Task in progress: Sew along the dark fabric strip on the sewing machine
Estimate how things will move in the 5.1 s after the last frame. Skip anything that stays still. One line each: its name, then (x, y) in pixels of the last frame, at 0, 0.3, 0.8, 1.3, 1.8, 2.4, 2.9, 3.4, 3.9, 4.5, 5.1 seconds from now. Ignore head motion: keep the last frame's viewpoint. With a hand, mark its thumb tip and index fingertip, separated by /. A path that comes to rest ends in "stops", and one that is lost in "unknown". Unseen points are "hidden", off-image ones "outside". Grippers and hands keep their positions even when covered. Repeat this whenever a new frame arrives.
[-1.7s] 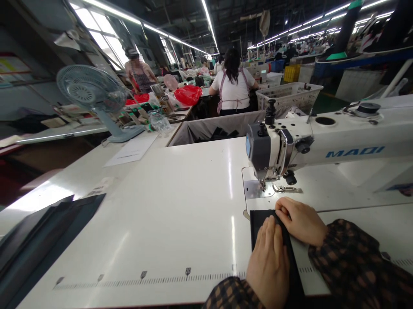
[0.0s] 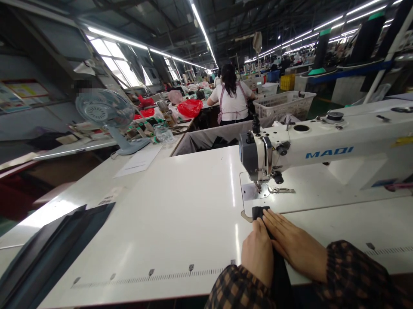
dark fabric strip: (279, 270) (275, 267) (275, 268) (278, 273) (275, 248) (275, 238) (276, 242) (276, 244) (296, 303) outside (294, 280)
left hand: (259, 237)/(263, 221) (258, 230)/(257, 216) (260, 226)/(262, 214) (262, 228)/(264, 217) (261, 214)/(262, 205) (262, 207)/(263, 198) (262, 206)/(264, 200) (261, 198)/(262, 193) outside outside (268, 239)/(265, 222)
right hand: (274, 241)/(262, 220) (272, 241)/(262, 220) (272, 241)/(263, 220) (274, 241)/(262, 221) (273, 223)/(260, 205) (270, 212)/(259, 197) (271, 212)/(264, 200) (268, 205)/(262, 197) outside outside (325, 298)/outside

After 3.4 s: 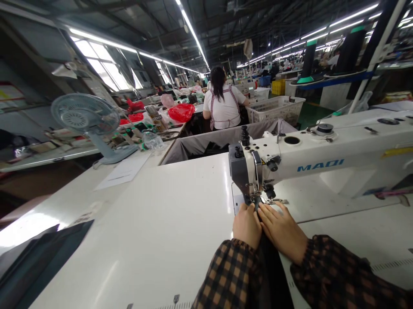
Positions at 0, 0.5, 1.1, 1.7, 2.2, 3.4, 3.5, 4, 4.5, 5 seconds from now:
dark fabric strip: (272, 268) outside outside outside (285, 288) (277, 272) (277, 272) (278, 278) (276, 276) (268, 260)
left hand: (255, 214)/(256, 208) outside outside (264, 263)/(260, 242) (263, 266)/(259, 236) (258, 240)/(262, 219) (255, 240)/(260, 217) (258, 233)/(258, 211) (256, 233)/(257, 222) (254, 235)/(263, 220)
right hand: (263, 222)/(257, 212) outside outside outside (280, 260)/(266, 237) (275, 244)/(262, 226) (272, 243)/(261, 223) (267, 232)/(258, 214) (269, 238)/(260, 219) (268, 242)/(260, 223)

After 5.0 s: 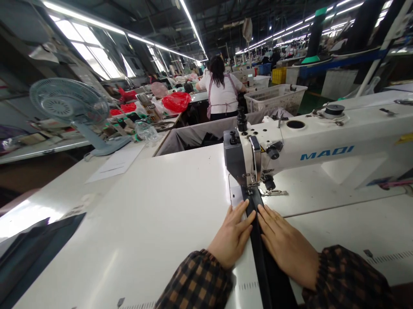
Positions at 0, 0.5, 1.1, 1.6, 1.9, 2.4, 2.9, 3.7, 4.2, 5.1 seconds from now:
dark fabric strip: (263, 253) (259, 248) (255, 217) (254, 207) (257, 206) (255, 206) (252, 197) (257, 213) (255, 209) (252, 199)
left hand: (250, 228)/(259, 213) (251, 217)/(254, 202) (249, 224)/(250, 202) (259, 246)/(259, 218) (260, 226)/(255, 207) (251, 225)/(256, 218) (252, 227)/(256, 206) (264, 251)/(266, 246) (258, 248)/(265, 241) (251, 219)/(254, 212)
right hand: (264, 235)/(256, 215) (261, 229)/(252, 208) (262, 234)/(254, 212) (274, 242)/(257, 221) (270, 223)/(262, 204) (269, 230)/(256, 215) (266, 222)/(254, 208) (274, 246)/(267, 244) (271, 245)/(265, 244) (262, 215)/(261, 218)

